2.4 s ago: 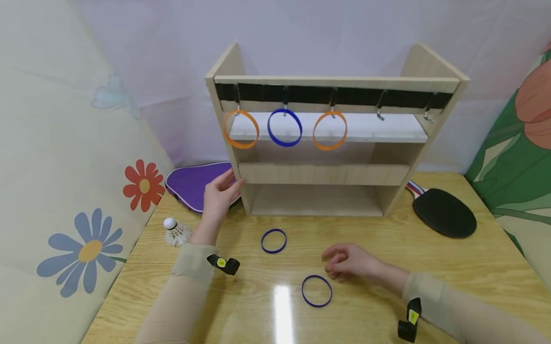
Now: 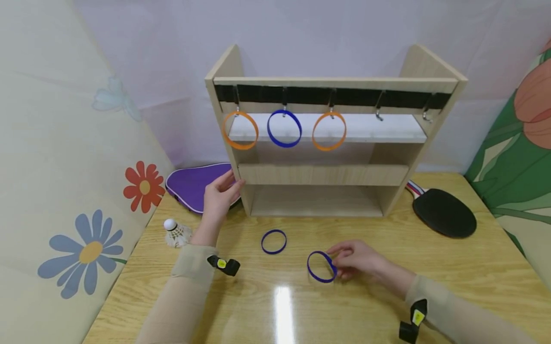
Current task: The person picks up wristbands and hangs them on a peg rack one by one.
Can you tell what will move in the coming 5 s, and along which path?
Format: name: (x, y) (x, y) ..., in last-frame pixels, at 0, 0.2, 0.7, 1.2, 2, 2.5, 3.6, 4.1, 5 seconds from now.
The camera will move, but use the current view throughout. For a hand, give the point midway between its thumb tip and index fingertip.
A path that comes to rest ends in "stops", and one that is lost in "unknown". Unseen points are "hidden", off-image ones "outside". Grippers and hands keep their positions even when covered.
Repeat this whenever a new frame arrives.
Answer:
blue silicone wristband: (322, 267) (325, 262) (332, 246) (344, 225) (361, 192) (370, 166) (382, 129) (377, 132) (375, 133)
right hand: (311, 258) (315, 252) (324, 238) (336, 219) (356, 192) (365, 168) (373, 139) (366, 141) (349, 160)

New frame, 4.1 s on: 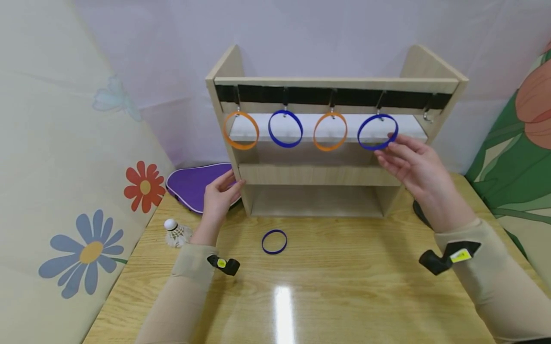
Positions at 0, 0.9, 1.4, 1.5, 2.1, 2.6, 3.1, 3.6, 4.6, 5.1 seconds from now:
right hand: (367, 141) (350, 161) (326, 182) (321, 186) (298, 209) (283, 229) (274, 237) (269, 236) stops

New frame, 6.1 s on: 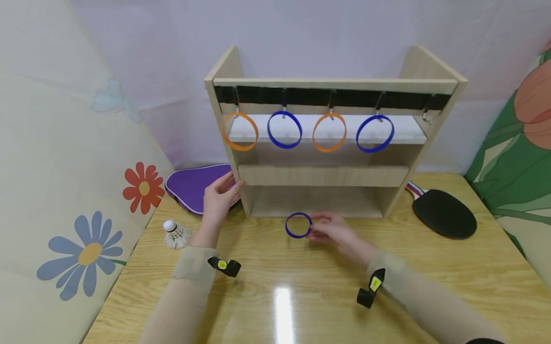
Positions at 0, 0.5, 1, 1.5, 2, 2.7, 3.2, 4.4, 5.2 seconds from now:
blue silicone wristband: (299, 226) (324, 211) (343, 203) (359, 197) (377, 195) (401, 180) (416, 162) (426, 132) (422, 135)
right hand: (292, 222) (317, 210) (336, 202) (349, 195) (368, 193) (393, 177) (409, 161) (423, 137) (412, 143)

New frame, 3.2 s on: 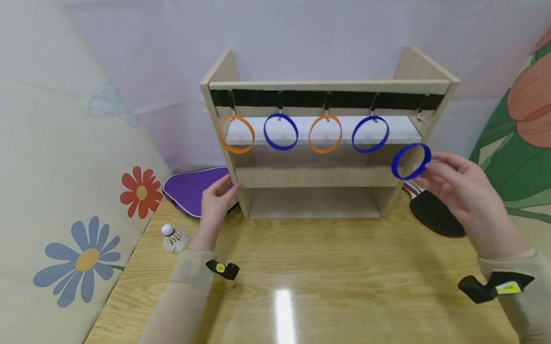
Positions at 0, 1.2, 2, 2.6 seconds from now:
blue silicone wristband: (412, 161) (421, 132) (417, 135) (415, 135)
right hand: (404, 160) (417, 137) (407, 143) (402, 155)

